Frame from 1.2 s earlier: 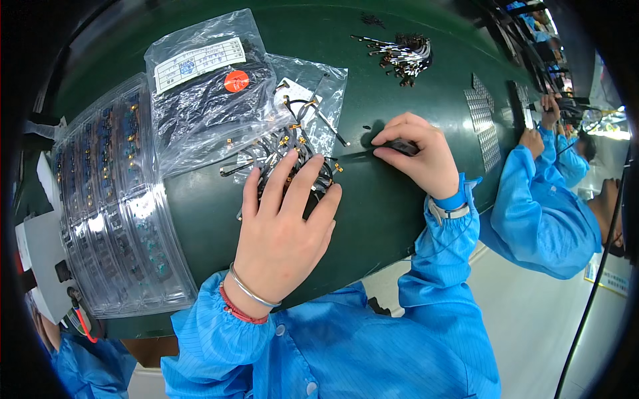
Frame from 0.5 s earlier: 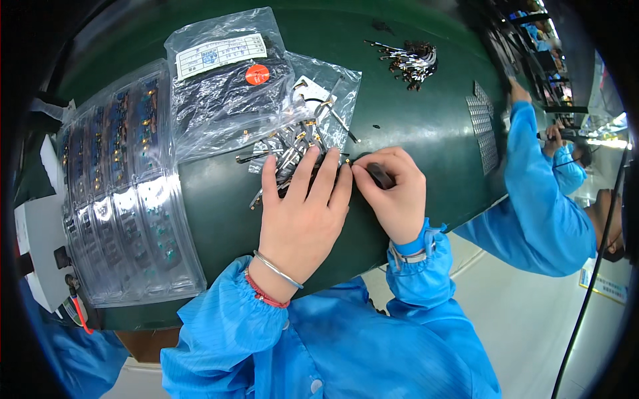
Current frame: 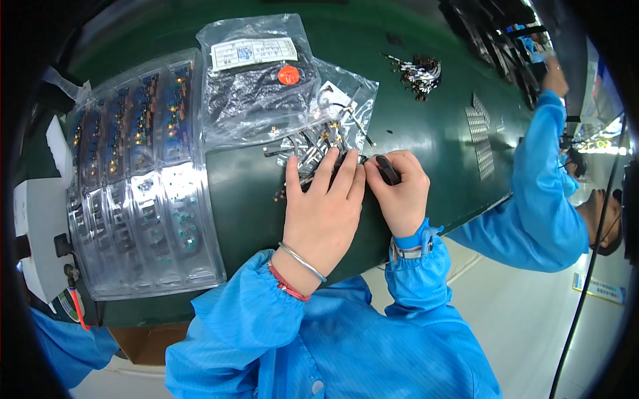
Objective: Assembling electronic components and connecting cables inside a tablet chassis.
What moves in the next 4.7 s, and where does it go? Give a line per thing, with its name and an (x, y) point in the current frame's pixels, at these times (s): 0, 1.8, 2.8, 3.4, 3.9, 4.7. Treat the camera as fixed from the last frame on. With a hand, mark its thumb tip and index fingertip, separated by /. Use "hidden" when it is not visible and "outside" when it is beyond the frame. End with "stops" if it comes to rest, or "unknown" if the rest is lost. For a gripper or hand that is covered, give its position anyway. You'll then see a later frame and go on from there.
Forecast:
black tweezers: (386, 170) (399, 156) (410, 153) (398, 197) (432, 57) (402, 49)
thin black cable with connector: hidden hidden (366, 169) (360, 196) (358, 178) (364, 173)
left hand: (348, 204)/(358, 168) (348, 197)/(353, 163) (354, 163)/(358, 165) (354, 171)/(359, 163) (355, 184)/(368, 172) (342, 175)/(358, 166)
right hand: (370, 166)/(375, 157) (395, 161)/(395, 145) (375, 158)/(373, 147) (402, 162)/(399, 150) (427, 60)/(427, 54) (404, 54)/(408, 49)

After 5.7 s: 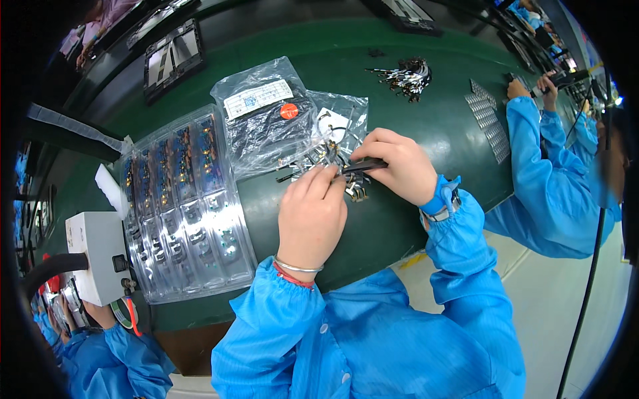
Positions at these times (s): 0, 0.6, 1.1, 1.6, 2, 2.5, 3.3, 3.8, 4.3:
black tweezers: (365, 166) (407, 173) (365, 167) (371, 166) (373, 184) (376, 161) (368, 159) (358, 189) (363, 154)
left hand: (333, 193)/(339, 176) (342, 198)/(348, 176) (345, 200)/(349, 174) (349, 200)/(348, 175) (350, 203)/(351, 176) (348, 201)/(348, 173) (349, 203)/(349, 172) stops
right hand: (370, 167)/(361, 154) (397, 175)/(392, 163) (363, 170)/(360, 160) (366, 168)/(364, 159) (364, 176)/(359, 164) (367, 164)/(362, 152) (360, 162)/(358, 153) (367, 182)/(354, 163) (359, 159)/(360, 149)

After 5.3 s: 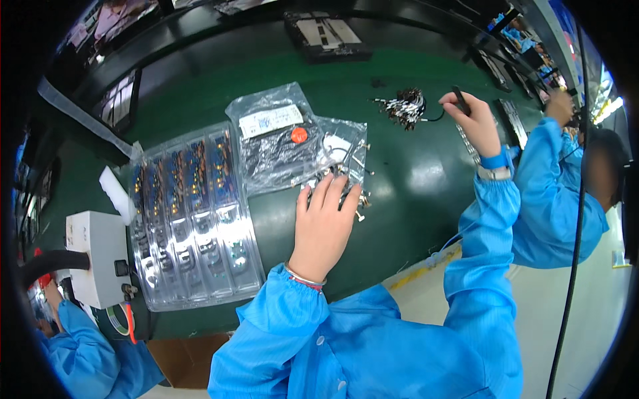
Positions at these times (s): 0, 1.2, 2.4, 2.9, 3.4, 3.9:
black tweezers: (461, 101) hidden hidden (375, 299) (405, 184) (343, 153)
tablet chassis: (326, 36) (314, 24) (383, 282) (348, 261) (336, 247) (339, 251)
left hand: (348, 210)/(356, 184) (371, 191)/(376, 163) (355, 350)/(344, 321) (334, 319)/(344, 306) (327, 302)/(332, 288) (327, 207)/(296, 183)
right hand: (443, 103)/(442, 99) (344, 29)/(347, 35) (437, 278)/(428, 281) (396, 281)/(373, 295) (367, 184)/(355, 194) (321, 161)/(317, 149)

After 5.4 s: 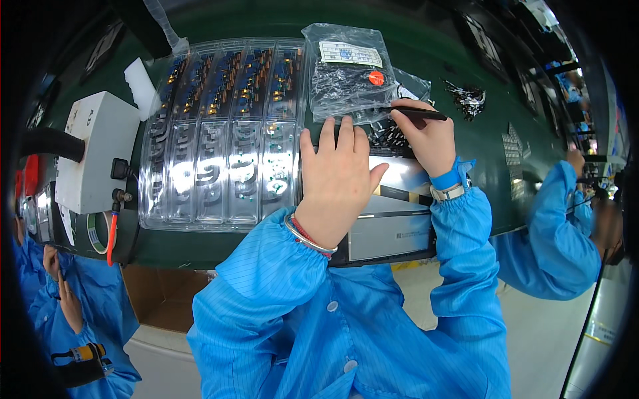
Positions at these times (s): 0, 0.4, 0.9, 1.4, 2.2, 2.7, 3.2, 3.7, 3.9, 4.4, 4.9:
black tweezers: (416, 113) (503, 238) (142, 315) (219, 326) (440, 161) (445, 166) (495, 175) (487, 255) (480, 270) (449, 253) (351, 209)
black flex ribbon cable: hidden hidden hidden hidden hidden hidden hidden hidden hidden (180, 61) (245, 226)
small black button strip: (377, 110) (248, 215) (132, 345) (199, 291) (389, 153) (391, 153) hidden hidden hidden hidden hidden
right hand: (395, 113)/(395, 102) (483, 227)/(484, 218) (135, 329)/(132, 328) (208, 338)/(195, 329) (415, 159)/(412, 150) (419, 163)/(418, 149) (465, 169)/(460, 170) (458, 237)/(457, 238) (449, 252)/(448, 251) (415, 241)/(412, 241) (314, 229)/(278, 224)

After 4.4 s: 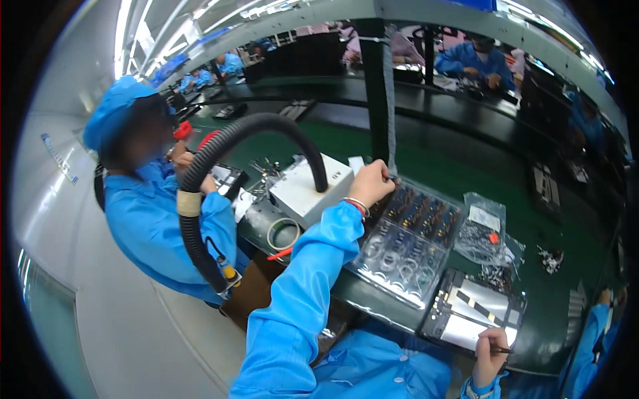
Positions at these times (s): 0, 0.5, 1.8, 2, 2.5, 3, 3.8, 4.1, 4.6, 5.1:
black tweezers: (500, 350) (458, 292) (431, 347) (424, 351) (427, 348) (449, 346) (454, 354) (500, 358) (539, 350) (482, 312)
black flex ribbon cable: (392, 180) (410, 276) (437, 293) (403, 310) (406, 318) (424, 329) (424, 320) (465, 330) (478, 304) (486, 283)
left hand: (389, 180)/(382, 174) (402, 289)/(414, 288) (417, 314)/(429, 304) (358, 290)/(366, 284) (341, 313)/(341, 301) (415, 317)/(426, 304) (424, 304)/(431, 294) (446, 201)/(445, 198) (445, 200)/(451, 193) (481, 277)/(494, 266)
right hand: (482, 337)/(480, 336) (439, 294)/(421, 288) (424, 322)/(431, 311) (414, 332)/(417, 321) (407, 337)/(410, 328) (421, 330)/(428, 316) (429, 329)/(438, 314) (469, 338)/(479, 327) (528, 324)/(532, 318) (491, 299)/(491, 287)

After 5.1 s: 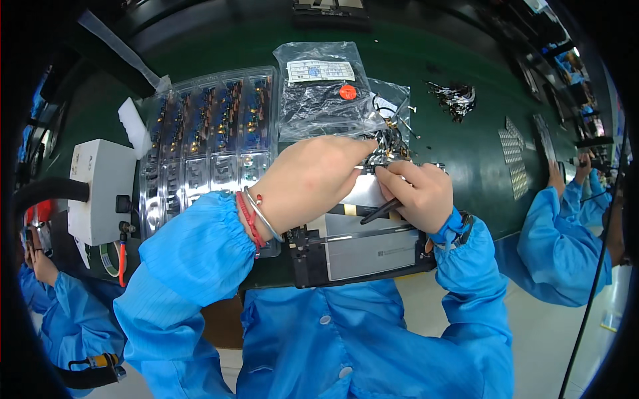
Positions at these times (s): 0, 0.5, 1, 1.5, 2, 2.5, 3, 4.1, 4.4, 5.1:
black tweezers: (382, 210) (447, 193) (473, 189) (442, 198) (439, 192) (458, 203) (377, 201) hidden hidden (383, 213)
tablet chassis: (359, 224) (359, 224) (359, 224) (359, 224) (359, 224) (359, 224) (366, 220) (427, 279) (431, 271) (369, 227)
black flex ribbon cable: (369, 168) (398, 173) (407, 179) (407, 177) (414, 176) (403, 181) hidden hidden hidden hidden
left hand: (354, 169)/(370, 142) (351, 200)/(383, 153) (349, 208)/(374, 176) (347, 207)/(371, 182) (369, 211)/(362, 200) (376, 265)/(385, 247) (352, 292)/(371, 276) (405, 318)/(459, 310) (409, 317)/(460, 313) (377, 315)/(394, 293)
right hand: (389, 185)/(380, 172) (430, 176)/(426, 160) (446, 179)/(448, 166) (436, 181)/(440, 167) (436, 178)/(440, 165) (451, 182)/(449, 151) (392, 191)/(374, 169) (472, 159)/(479, 120) (466, 187)/(470, 148) (404, 209)/(384, 171)

